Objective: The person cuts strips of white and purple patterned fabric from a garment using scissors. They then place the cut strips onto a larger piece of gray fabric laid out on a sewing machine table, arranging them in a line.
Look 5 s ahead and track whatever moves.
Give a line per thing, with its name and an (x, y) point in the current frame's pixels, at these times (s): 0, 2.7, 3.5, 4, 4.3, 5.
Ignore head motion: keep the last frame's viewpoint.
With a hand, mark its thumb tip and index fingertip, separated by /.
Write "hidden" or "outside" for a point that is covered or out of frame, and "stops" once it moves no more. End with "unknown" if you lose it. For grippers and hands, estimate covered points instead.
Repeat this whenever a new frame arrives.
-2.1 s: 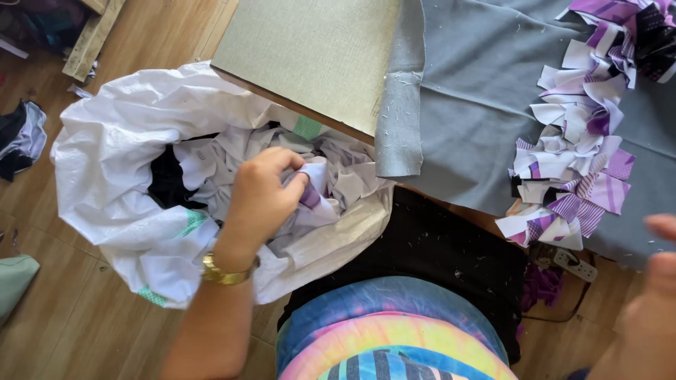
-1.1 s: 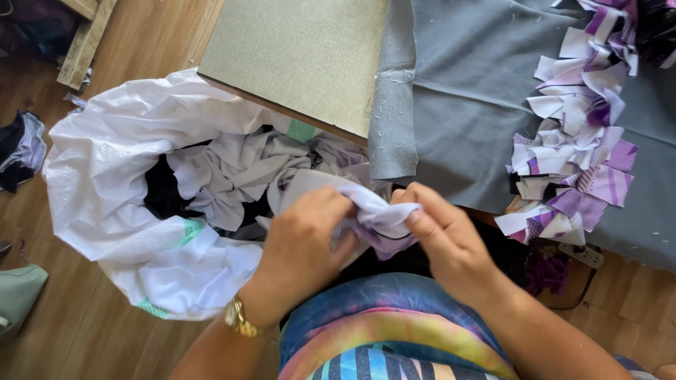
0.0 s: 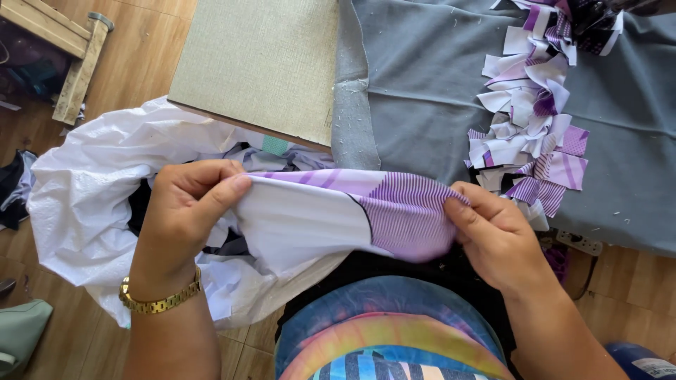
white and purple patterned garment: (338, 216) (276, 94) (278, 92) (239, 41) (263, 72) (262, 102)
large black scissors: hidden outside (543, 267) (529, 268) (523, 269) (487, 261)
left hand: (244, 177)/(233, 207) (375, 142)/(356, 51) (398, 162)/(408, 100) outside (380, 102)/(381, 25) (371, 142)/(310, 66)
right hand: (447, 203)/(433, 209) outside (630, 349)/(556, 332) (620, 357)/(544, 334) (617, 356)/(544, 338) (547, 329)/(508, 328)

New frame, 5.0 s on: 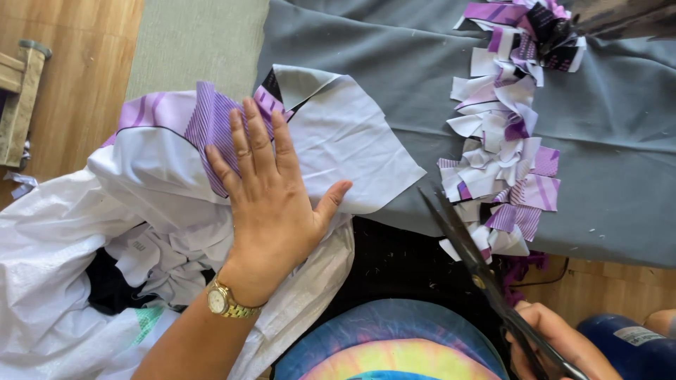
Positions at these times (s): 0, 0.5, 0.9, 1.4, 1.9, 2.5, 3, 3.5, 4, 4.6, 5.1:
white and purple patterned garment: (227, 153) (257, 156) (245, 139) (226, 152) (220, 150) (221, 151) (219, 144) (215, 153) (211, 166) (156, 250) (156, 250)
large black scissors: (480, 282) (481, 281) (470, 280) (432, 274) (435, 269) (411, 249) (382, 221) (355, 201) (342, 198) (408, 260) (524, 249)
tapered white fabric piece: hidden hidden hidden hidden hidden hidden hidden hidden hidden (346, 142) (346, 119)
left hand: (349, 179)/(275, 109) (305, 38)/(289, 35) (261, 154)/(251, 150) (312, 202)/(253, 142) (323, 205)/(252, 139) (337, 204)/(253, 140) (337, 203)/(253, 140) (338, 203)/(253, 140) (325, 205)/(256, 143) (246, 250)/(221, 221) (376, 185)/(372, 186)
right hand: (548, 355)/(508, 348) (550, 368)/(506, 343) (528, 366)/(500, 346) (501, 356)/(466, 333) (485, 343)/(485, 336) (462, 322)/(468, 316) (414, 291)/(441, 292) (379, 261)/(420, 264) (355, 252)/(386, 258) (469, 346)/(456, 335) (574, 343)/(527, 330)

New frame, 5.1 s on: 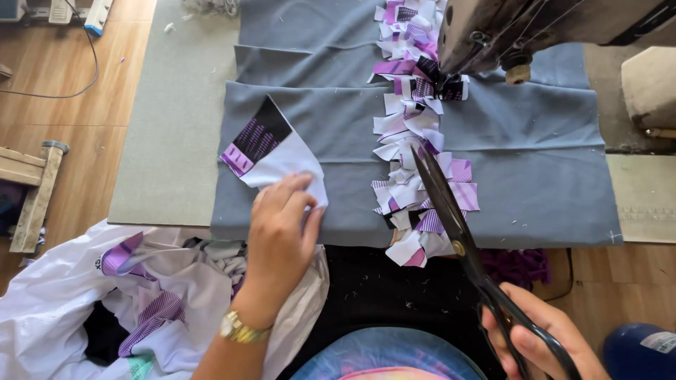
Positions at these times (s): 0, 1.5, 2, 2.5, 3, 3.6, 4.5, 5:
large black scissors: (461, 248) (418, 266) (386, 265) (349, 247) (359, 259) (346, 256) (307, 223) (344, 200)
tapered white fabric piece: (283, 160) (207, 201) (197, 198) (194, 193) (192, 193) (198, 195) stops
left hand: (318, 209)/(314, 210) (168, 227)/(176, 208) (268, 202)/(266, 207) (267, 206)/(263, 202) (265, 205)/(262, 206) (267, 215)/(265, 216) stops
right hand: (511, 324)/(481, 324) (466, 338)/(447, 335) (424, 328)/(418, 331) (382, 309)/(387, 313) (394, 319)/(394, 327) (369, 322)/(385, 322) (324, 273)/(344, 282) (359, 258)/(372, 266)

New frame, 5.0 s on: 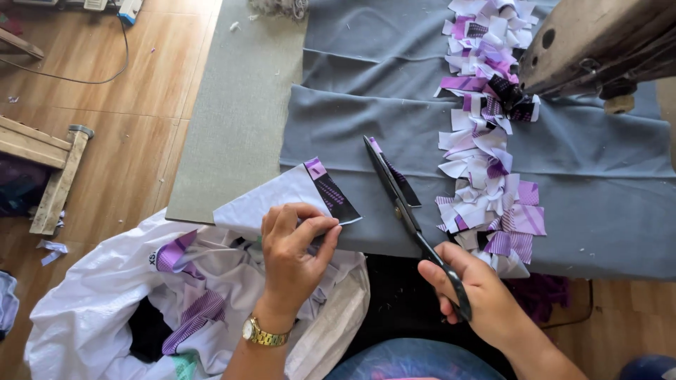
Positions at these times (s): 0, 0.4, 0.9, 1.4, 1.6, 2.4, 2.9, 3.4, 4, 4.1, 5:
large black scissors: (404, 211) (426, 279) (384, 278) (370, 267) (363, 258) (352, 231) (347, 236) (593, 257) outside outside outside
tapered white fabric piece: (269, 197) (275, 198) (270, 202) (268, 203) (268, 201) (274, 201) (277, 220) hidden hidden hidden hidden
left hand: (336, 225)/(335, 225) (325, 227)/(322, 228) (326, 226)/(324, 228) (325, 228)/(322, 230) (326, 227)/(322, 230) (332, 227)/(331, 226) (306, 245)/(305, 243) (322, 230)/(324, 216) (413, 159)/(427, 126) (483, 176)/(493, 133) (516, 214)/(491, 141)
right hand: (418, 271)/(429, 280) (459, 351)/(464, 351) (416, 348)/(429, 346) (396, 335)/(416, 335) (387, 324)/(415, 325) (363, 288)/(398, 294) (358, 279)/(384, 288) (610, 335)/(605, 319) outside outside (578, 252)/(623, 203)

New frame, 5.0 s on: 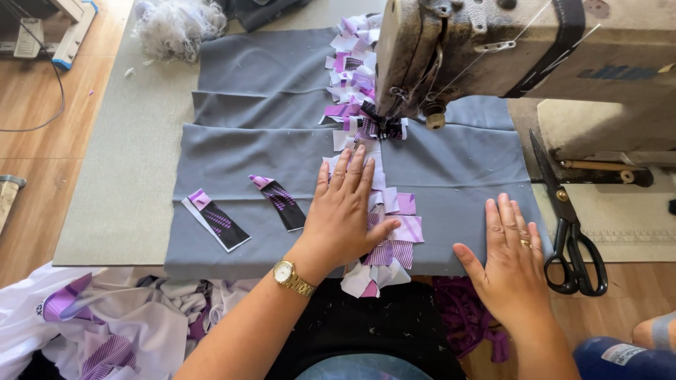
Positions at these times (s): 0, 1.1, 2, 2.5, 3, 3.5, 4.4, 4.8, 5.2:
black and purple fabric strip: (279, 202) (279, 202) (280, 202) (276, 203) (281, 204) (282, 207) (283, 205) (282, 205) (364, 230)
left hand: (400, 222)/(371, 159) (423, 263)/(398, 200) (267, 192)/(256, 180) (253, 193)/(259, 189) (268, 191)/(261, 193) (267, 199)/(256, 208) (274, 198)/(261, 202) (271, 197)/(258, 199) (369, 231)/(367, 233)
right hand: (458, 250)/(491, 203) (475, 229)/(476, 193) (453, 238)/(449, 216) (450, 231)/(447, 214) (452, 228)/(447, 215) (452, 229)/(447, 215) (452, 230)/(447, 216) (446, 236)/(448, 218) (394, 266)/(395, 204)

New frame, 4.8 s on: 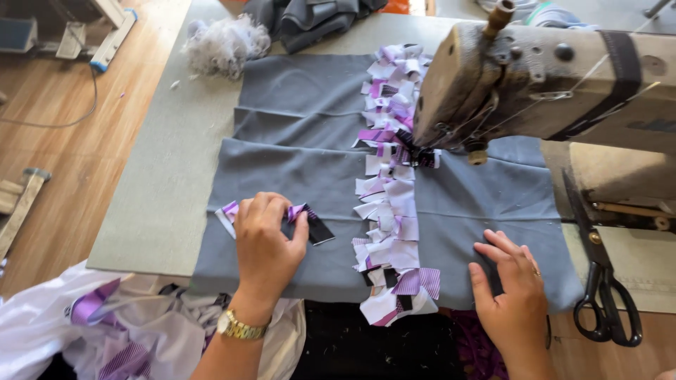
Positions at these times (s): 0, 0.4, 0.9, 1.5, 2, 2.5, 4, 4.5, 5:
black and purple fabric strip: (313, 224) (407, 257) (431, 207) (443, 190) (417, 175) (418, 170) (427, 170) (427, 172) (424, 163)
left hand: (303, 215)/(290, 217) (407, 260)/(405, 263) (433, 220)/(424, 220) (416, 198)/(408, 197) (392, 179)/(385, 180) (400, 173)/(389, 164) (401, 212)/(409, 174) (401, 211)/(409, 174) (402, 198)/(409, 161)
right hand: (474, 268)/(476, 250) (430, 298)/(430, 234) (448, 233)/(453, 196) (449, 192)/(451, 184) (434, 179)/(438, 173) (433, 175)/(449, 172) (428, 210)/(432, 174) (428, 211)/(432, 174) (428, 202)/(433, 166)

